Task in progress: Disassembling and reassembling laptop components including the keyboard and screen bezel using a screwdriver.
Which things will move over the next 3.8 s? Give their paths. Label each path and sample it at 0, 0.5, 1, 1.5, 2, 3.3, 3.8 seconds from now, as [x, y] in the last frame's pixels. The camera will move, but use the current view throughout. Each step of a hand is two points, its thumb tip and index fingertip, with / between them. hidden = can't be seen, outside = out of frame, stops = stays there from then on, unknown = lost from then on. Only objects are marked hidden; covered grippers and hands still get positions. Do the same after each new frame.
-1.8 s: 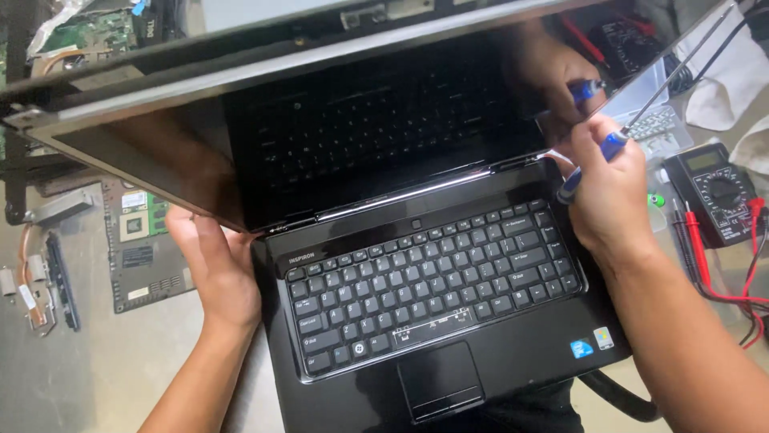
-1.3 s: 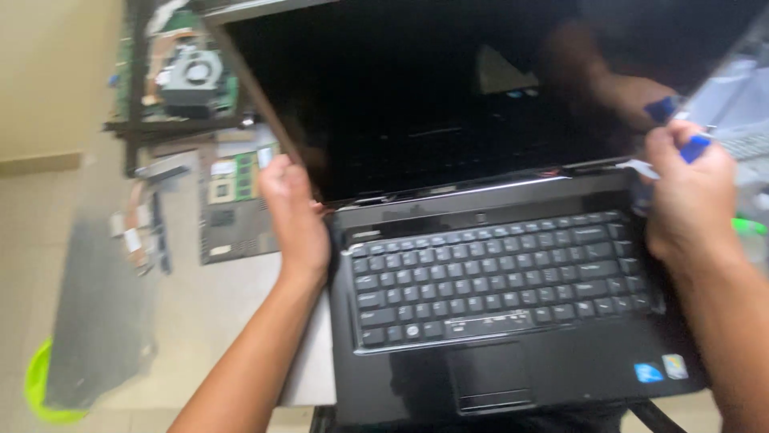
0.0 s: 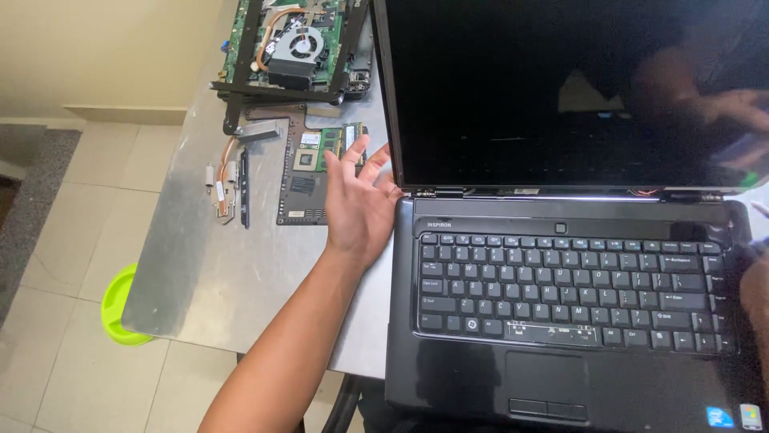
blue-handled screwdriver: hidden [614, 253] [587, 238] [582, 230] [588, 234] [607, 206] [593, 210]
left hand: [325, 152]/[366, 142] [419, 209]/[401, 154] [418, 216]/[400, 150] stops

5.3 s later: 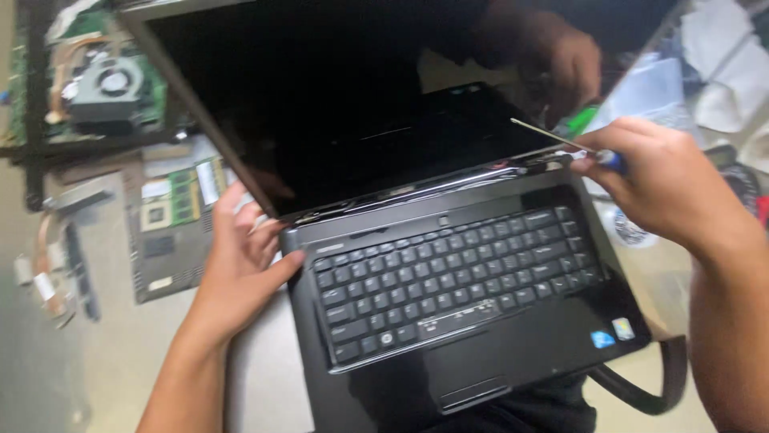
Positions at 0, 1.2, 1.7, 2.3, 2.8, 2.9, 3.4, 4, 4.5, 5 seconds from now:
blue-handled screwdriver: [586, 150] [571, 157] [369, 270] [356, 254] [360, 262] [359, 259] [357, 262] [356, 244] [360, 241] [362, 233]
left hand: [300, 254]/[251, 183] [296, 251]/[250, 185] [291, 249]/[248, 180] [289, 252]/[249, 179] [292, 254]/[252, 179] [291, 255]/[253, 181] [295, 246]/[248, 180] [298, 241]/[252, 180] [295, 239]/[257, 179] [260, 199]/[230, 149]
right hand: [575, 170]/[575, 150] [561, 165]/[573, 157] [395, 246]/[343, 227] [381, 230]/[312, 223] [381, 248]/[316, 232] [380, 249]/[317, 233] [376, 246]/[317, 234] [375, 245]/[340, 213] [372, 249]/[343, 200] [363, 245]/[349, 208]

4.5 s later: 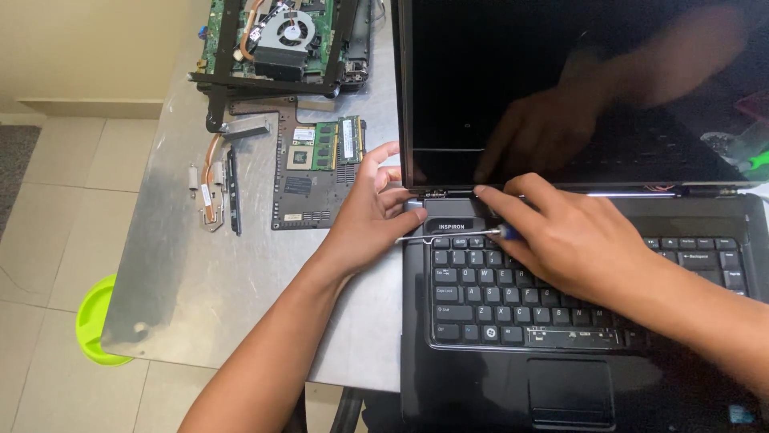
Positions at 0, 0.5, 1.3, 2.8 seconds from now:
black Dell Inspiron laptop: [579, 216] [579, 216] [569, 210] [565, 209]
left hand: [423, 213]/[399, 147] [419, 166]/[390, 113] [404, 113]/[415, 83] [405, 122]/[399, 99]
right hand: [497, 243]/[481, 187] [491, 236]/[486, 197] [489, 230]/[480, 187] [504, 224]/[488, 183]

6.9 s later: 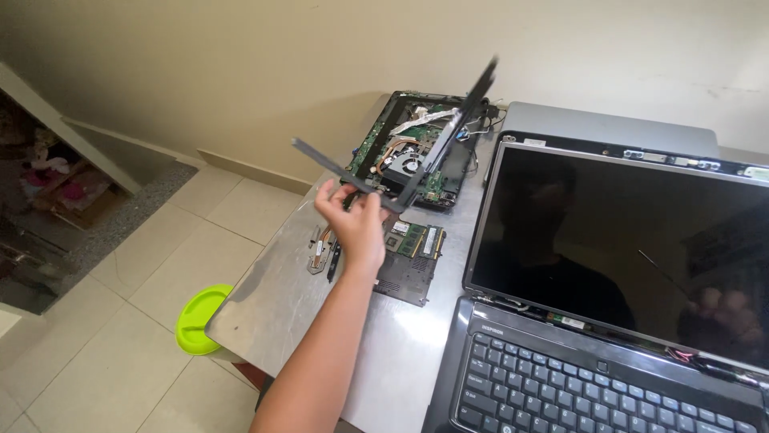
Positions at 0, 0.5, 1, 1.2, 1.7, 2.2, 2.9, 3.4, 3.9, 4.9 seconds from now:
blue-handled screwdriver: hidden hidden outside [754, 369] [748, 392] [745, 408] outside [737, 370] outside outside
black L-shaped bezel piece with Dell logo: [442, 142] [514, 262] [617, 353] [616, 329] [590, 329] [597, 342] [615, 331] [611, 334] [613, 331] [602, 331]
left hand: [376, 197]/[336, 182] [355, 266]/[305, 231] [446, 280]/[422, 234] [464, 265]/[445, 221] [469, 293]/[450, 228] [474, 294]/[453, 235] [471, 283]/[454, 240] [477, 290]/[464, 240] [473, 302]/[468, 239] [471, 293]/[472, 244]

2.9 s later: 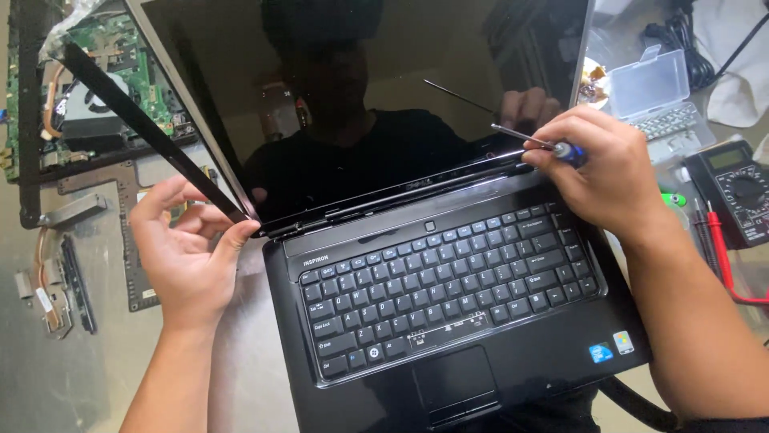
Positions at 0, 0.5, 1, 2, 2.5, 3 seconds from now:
blue-handled screwdriver: [550, 146] [527, 155] [560, 138] [557, 125] [560, 121] [561, 129]
left hand: [253, 223]/[182, 188] [266, 227]/[196, 179] [273, 241]/[210, 170] [263, 234]/[229, 171] [244, 229]/[201, 162] [249, 224]/[195, 160]
right hand: [526, 152]/[536, 145] [514, 159]/[526, 151] [545, 132]/[562, 131] [534, 147]/[532, 148] [535, 144]/[525, 150] [537, 143]/[562, 115]

